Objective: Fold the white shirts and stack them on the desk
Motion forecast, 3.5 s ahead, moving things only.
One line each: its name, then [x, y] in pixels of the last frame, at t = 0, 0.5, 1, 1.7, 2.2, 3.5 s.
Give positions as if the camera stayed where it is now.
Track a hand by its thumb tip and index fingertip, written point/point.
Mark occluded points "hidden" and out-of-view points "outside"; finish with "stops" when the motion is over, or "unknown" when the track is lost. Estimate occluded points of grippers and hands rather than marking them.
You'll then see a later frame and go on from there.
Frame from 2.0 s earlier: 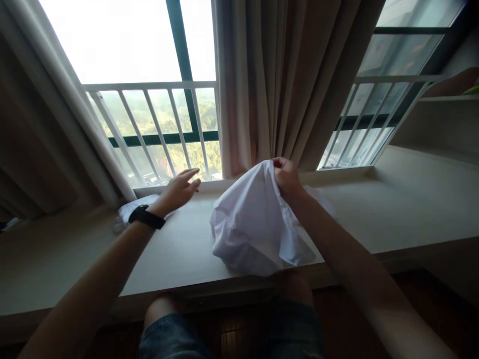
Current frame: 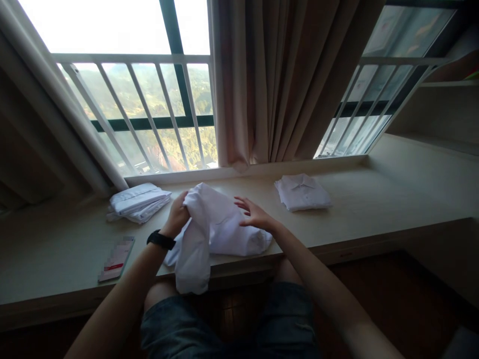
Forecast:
white long-sleeved shirt: [216, 229] [209, 235] [220, 230] [217, 228] [222, 210] [237, 205]
left hand: [199, 201]/[199, 199] [163, 231]/[165, 227] [212, 218]/[211, 203] [183, 205]/[184, 210] [173, 198]/[166, 202] [202, 214]/[199, 204]
right hand: [237, 227]/[233, 199] [260, 219]/[261, 220] [217, 194]/[217, 191] [261, 216]/[259, 222] [280, 163]/[278, 165] [247, 160]/[251, 164]

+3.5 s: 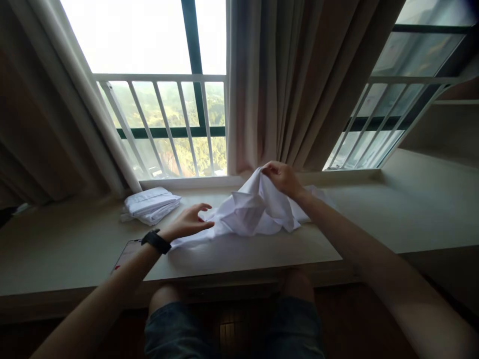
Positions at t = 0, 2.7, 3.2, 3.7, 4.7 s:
white long-sleeved shirt: [247, 211] hidden [232, 193] [229, 122] [227, 232]

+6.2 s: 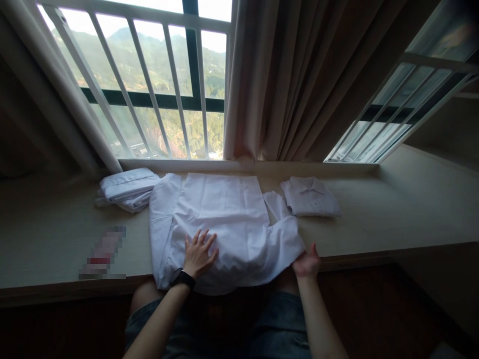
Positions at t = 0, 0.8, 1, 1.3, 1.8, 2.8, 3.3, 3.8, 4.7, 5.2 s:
white long-sleeved shirt: [223, 229] [226, 229] [226, 229] [225, 230] [224, 229] [216, 226] [211, 229] [212, 229] [215, 229] [216, 230]
left hand: [215, 250]/[215, 236] [218, 252]/[217, 238] [218, 252]/[216, 239] [218, 252]/[218, 239] [219, 244]/[219, 231] [223, 237]/[225, 224] [223, 237]/[224, 225] [222, 235]/[224, 225] [255, 261]/[249, 263] [248, 266]/[244, 272]
right hand: [311, 243]/[300, 237] [365, 254]/[353, 249] [373, 255]/[358, 248] [365, 240]/[364, 233] [370, 230]/[358, 222] [295, 183]/[293, 178] [200, 190]/[205, 187] [252, 218]/[251, 216] [265, 230]/[264, 231] [268, 230]/[267, 233]

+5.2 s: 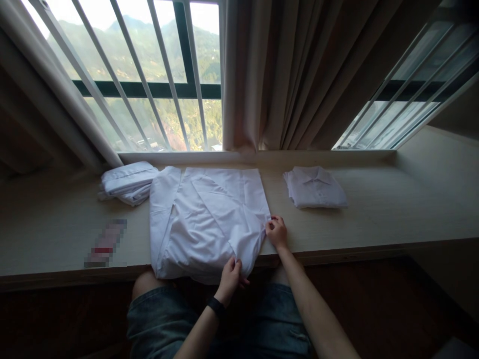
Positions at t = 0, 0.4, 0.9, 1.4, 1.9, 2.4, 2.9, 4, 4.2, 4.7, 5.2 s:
left hand: [244, 258]/[241, 264] [250, 270]/[248, 275] [240, 253]/[234, 251] [219, 238]/[217, 238] [208, 234]/[207, 233] [208, 237]/[209, 230] [208, 238]/[210, 227] [206, 237]/[208, 228] [206, 238]/[208, 228] [207, 239]/[208, 230] [209, 239]/[212, 231]
right hand: [267, 222]/[266, 225] [265, 224]/[265, 225] [263, 225]/[263, 227] [262, 223]/[263, 226] [261, 224]/[262, 225] [245, 201]/[244, 200] unknown

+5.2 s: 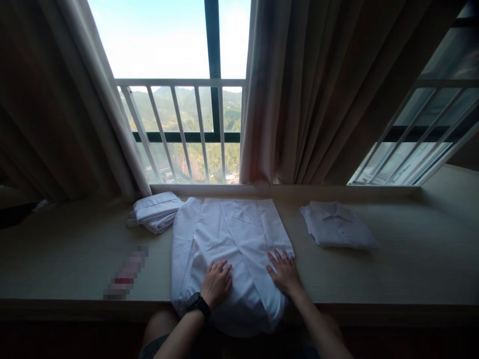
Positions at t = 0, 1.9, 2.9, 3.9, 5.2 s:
white long-sleeved shirt: [234, 257] [231, 261] hidden [247, 266] [250, 273]
left hand: [229, 276]/[232, 267] [177, 249]/[176, 252] unknown
right hand: [269, 267]/[268, 254] [262, 273]/[263, 258] [273, 279]/[274, 263] [268, 273]/[267, 258] [264, 274]/[265, 260]

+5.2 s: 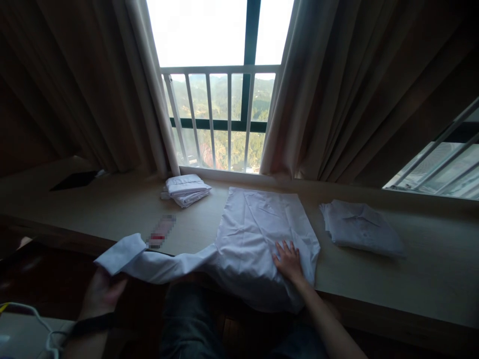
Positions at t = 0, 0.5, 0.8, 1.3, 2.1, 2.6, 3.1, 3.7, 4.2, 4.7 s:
left hand: [113, 246]/[114, 245] [215, 256]/[212, 256] [223, 260]/[215, 241] [213, 277]/[213, 259] [216, 292]/[223, 271] [214, 288]/[217, 269] [227, 298]/[240, 289] [227, 270]/[222, 271] [242, 285]/[239, 279] [225, 281]/[220, 281]
right hand: [273, 254]/[275, 243] [226, 236]/[215, 239] [230, 238]/[228, 235] [240, 225]/[236, 220] [289, 197]/[289, 196] unknown

